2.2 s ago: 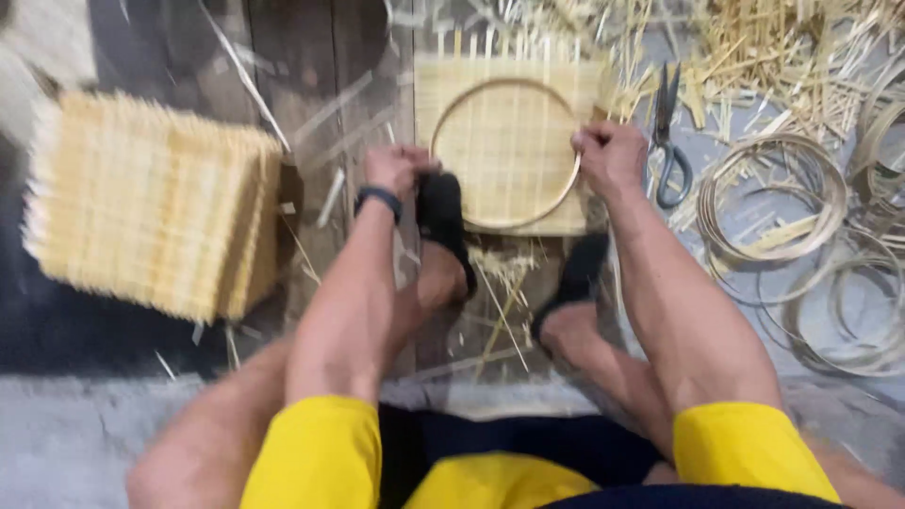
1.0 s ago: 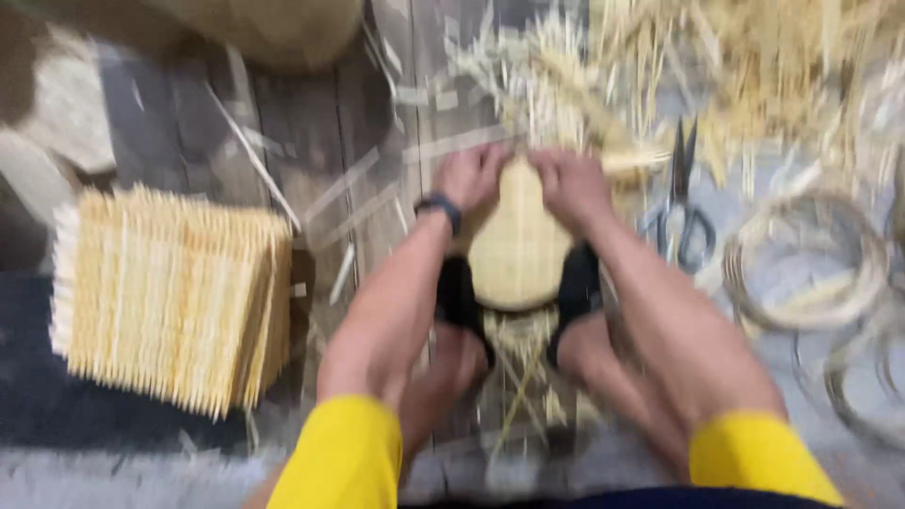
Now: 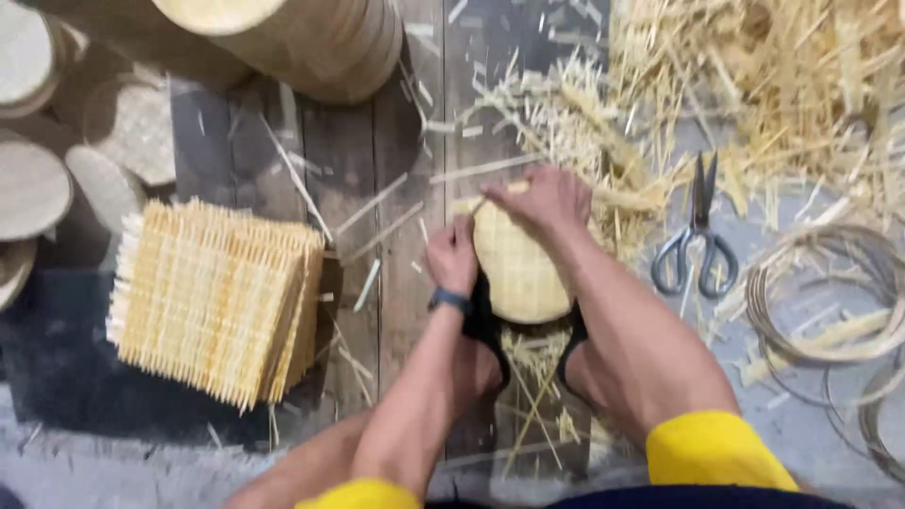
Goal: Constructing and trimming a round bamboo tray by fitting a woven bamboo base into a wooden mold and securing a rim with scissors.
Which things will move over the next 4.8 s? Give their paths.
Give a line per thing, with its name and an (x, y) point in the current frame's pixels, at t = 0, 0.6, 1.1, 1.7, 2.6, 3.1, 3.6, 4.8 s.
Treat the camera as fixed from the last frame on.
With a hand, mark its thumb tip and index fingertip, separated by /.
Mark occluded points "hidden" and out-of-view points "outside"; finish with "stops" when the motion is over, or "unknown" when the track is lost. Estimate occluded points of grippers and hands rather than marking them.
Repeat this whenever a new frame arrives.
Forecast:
large metal scissors: (699, 230) (699, 230) (658, 231) (660, 269) (613, 256) (619, 245) (608, 254) (603, 253)
round wooden mold: hidden hidden (523, 240) (551, 236) (547, 273) (545, 265) (548, 276) (548, 286)
woven bamboo mat (tray base): (525, 254) (521, 255) (522, 243) (551, 240) (547, 274) (545, 268) (545, 277) (548, 286)
bamboo rim hoop: (525, 254) (521, 255) (522, 243) (551, 240) (547, 274) (545, 268) (548, 277) (548, 286)
left hand: (462, 208)/(449, 220) (510, 202)/(495, 167) (496, 297)/(513, 281) (562, 281)/(531, 199) (540, 313)/(556, 231) (570, 296)/(530, 221) (573, 292)/(561, 243) (552, 329)/(576, 270)
right hand: (479, 187)/(523, 198) (775, 278)/(795, 271) (655, 280)/(682, 264) (646, 303)/(673, 298) (646, 277)/(658, 265) (645, 281)/(651, 264) (621, 275)/(649, 253) (620, 275)/(651, 255)

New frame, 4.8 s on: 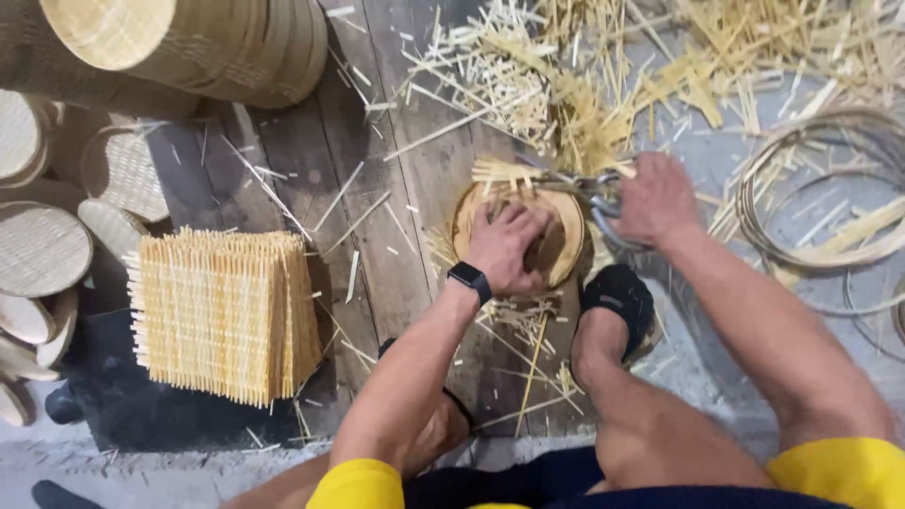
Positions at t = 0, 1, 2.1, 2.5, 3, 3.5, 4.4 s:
large metal scissors: (587, 187) (600, 194) (572, 191) (696, 135) (682, 161) stops
round wooden mold: (519, 233) (505, 233) (513, 237) (509, 237) (536, 250) (533, 244) (511, 231)
woven bamboo mat (tray base): (519, 233) (506, 233) (514, 239) (511, 239) (537, 251) (533, 243) (512, 232)
bamboo rim hoop: (519, 233) (506, 233) (514, 239) (511, 239) (537, 251) (533, 243) (512, 232)
left hand: (532, 276)/(545, 212) (529, 284)/(513, 187) (527, 291)/(552, 226) (537, 244)/(509, 193) (527, 182)/(516, 184) (470, 234)/(465, 233) (471, 271)/(468, 252)
right hand: (608, 207)/(641, 178) (631, 203)/(641, 186) (601, 203)/(626, 171) (659, 166)/(704, 172) (576, 224)/(584, 218) (590, 248)/(589, 254) (566, 257)/(581, 239)

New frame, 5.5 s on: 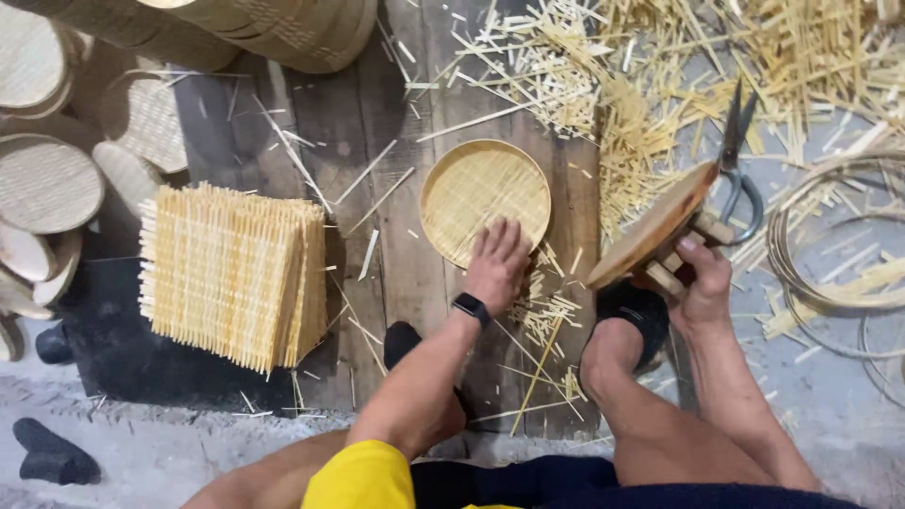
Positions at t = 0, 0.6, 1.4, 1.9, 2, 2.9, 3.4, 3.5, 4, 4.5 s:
round wooden mold: (660, 229) (637, 256) (563, 242) (538, 219) (539, 226) (537, 214) (535, 216) (533, 215) (534, 213) hidden
woven bamboo mat (tray base): (485, 204) outside outside stops
bamboo rim hoop: (485, 204) outside outside stops
woven bamboo mat (tray base): (222, 276) (222, 276) (222, 276) (220, 282) (226, 289) (240, 238) (262, 232) (262, 233) (300, 188) (531, 217)
square woven bamboo mat: hidden hidden hidden hidden hidden hidden hidden hidden (287, 153) (288, 208)
left hand: (529, 269)/(527, 234) (179, 14)/outside (501, 214)/(514, 235) (297, 292)/(223, 247) (301, 305)/(232, 275) (319, 283)/(292, 273) (256, 298)/(251, 306) (253, 298)/(250, 304) (203, 237)/(186, 241) (465, 232)/(460, 224)
right hand: (685, 244)/(674, 220) (669, 264)/(667, 244) (630, 231)/(599, 221) (601, 248)/(590, 251) (604, 248)/(590, 254) (606, 245)/(594, 255) (602, 253)/(591, 261) (600, 254)/(589, 262) (631, 232)/(614, 235) (596, 228)/(605, 213)

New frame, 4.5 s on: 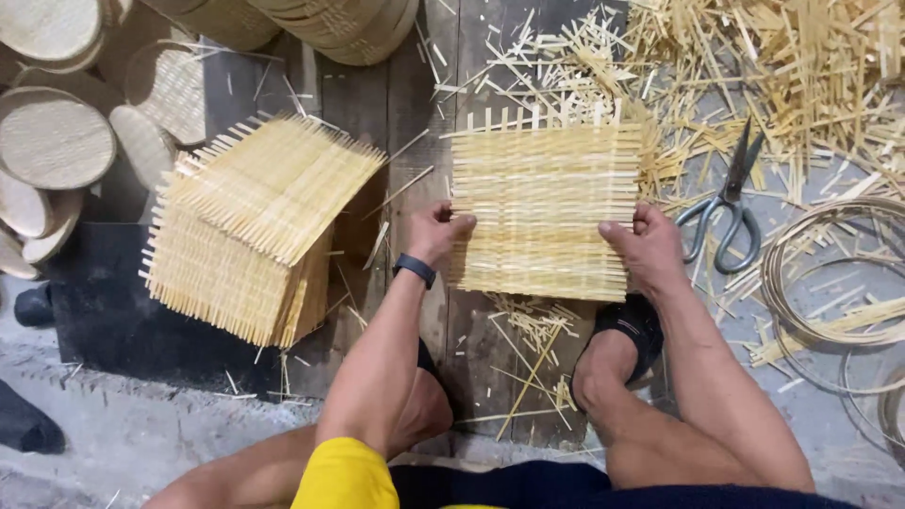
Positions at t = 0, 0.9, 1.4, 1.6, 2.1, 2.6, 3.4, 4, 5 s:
woven bamboo mat (tray base): (543, 206) (565, 189) (574, 191) (576, 189) (567, 193) (560, 205) stops
bamboo rim hoop: hidden hidden (876, 261) (874, 266) outside (772, 274) (689, 374) (628, 216) (557, 205)
left hand: (471, 218)/(466, 210) (530, 248)/(557, 215) (532, 262)/(568, 217) (532, 260)/(568, 215) (540, 258)/(562, 210) (669, 160)/(696, 154) (554, 164)/(567, 251) (515, 148)/(512, 194) (487, 200)/(480, 198)
right hand: (603, 226)/(611, 213) (625, 217)/(641, 209) (789, 317)/(807, 315) (817, 304)/(861, 299) outside (738, 340)/(752, 302) (598, 259)/(590, 253) (808, 162)/(775, 225) (634, 205)/(644, 186)

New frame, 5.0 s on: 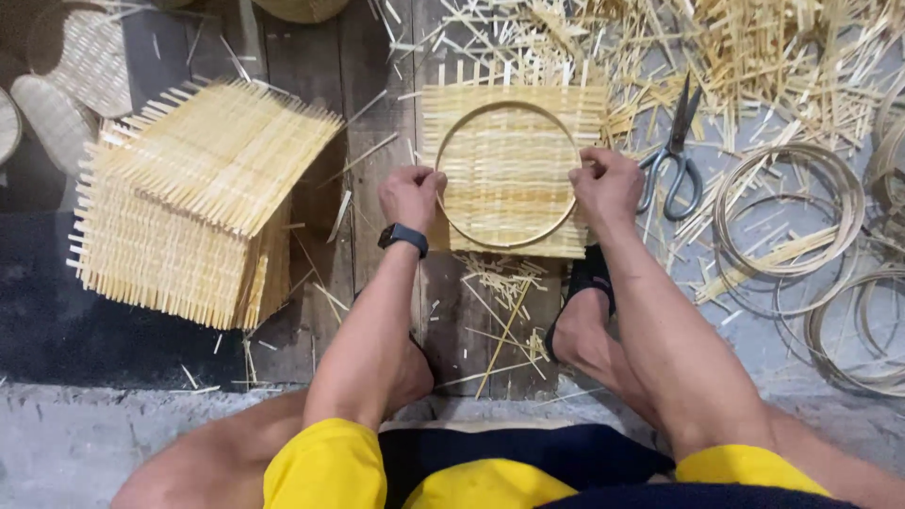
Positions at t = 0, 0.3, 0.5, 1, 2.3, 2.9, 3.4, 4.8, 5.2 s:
large metal scissors: (673, 153) (673, 153) (673, 153) (673, 153) (673, 153) (673, 153) (687, 164) (615, 190) (604, 182)
round wooden mold: hidden hidden hidden hidden hidden hidden (525, 190) (531, 207) (542, 207)
woven bamboo mat (tray base): (512, 164) (512, 164) (512, 164) (512, 164) (514, 211) (523, 186) (538, 193) (541, 209) (553, 208)
bamboo rim hoop: (508, 175) (504, 178) (504, 180) (505, 176) (514, 217) (516, 182) (528, 193) (532, 210) (544, 209)
left hand: (438, 174)/(431, 172) (436, 184)/(426, 166) (436, 189)/(426, 180) (440, 182)/(431, 175) (510, 136)/(510, 143) (521, 142)/(510, 118) (496, 232)/(488, 216) (546, 243)/(554, 176) (575, 253)/(551, 169)
right hand: (578, 171)/(586, 154) (571, 168)/(580, 163) (572, 168)/(580, 163) (574, 166)/(583, 164) (535, 140)/(538, 143) (814, 191)/(816, 189) (650, 205)/(695, 190) (634, 206)/(649, 198) (616, 216)/(637, 191)

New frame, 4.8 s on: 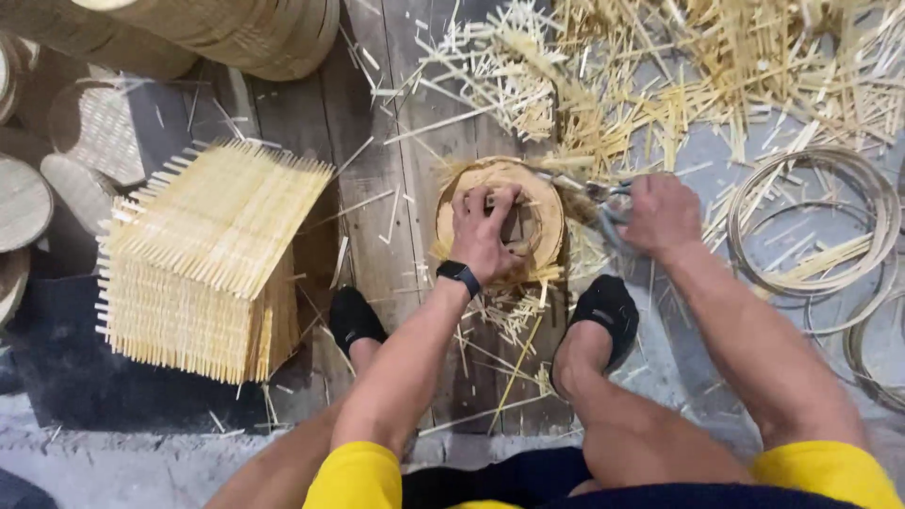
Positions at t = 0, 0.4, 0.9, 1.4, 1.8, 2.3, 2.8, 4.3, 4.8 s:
large metal scissors: (594, 194) (580, 188) (576, 192) (577, 188) (580, 199) (594, 195) (599, 206) (569, 190) (579, 202)
round wooden mold: (501, 222) (507, 222) (512, 231) (512, 229) (515, 234) (510, 238) (502, 234) (510, 236) (504, 242)
left hand: (524, 256)/(518, 189) (549, 265)/(509, 184) (522, 273)/(531, 193) (552, 239)/(503, 197) (546, 266)/(524, 204) (527, 285)/(536, 224) (536, 286)/(532, 228) (550, 260)/(507, 211) (525, 282)/(522, 221)
right hand: (621, 208)/(637, 198) (601, 220)/(619, 193) (601, 220)/(628, 194) (603, 221)/(625, 188) (598, 221)/(634, 195) (610, 220)/(642, 183) (619, 228)/(638, 217) (586, 216)/(617, 183) (620, 215)/(631, 198)

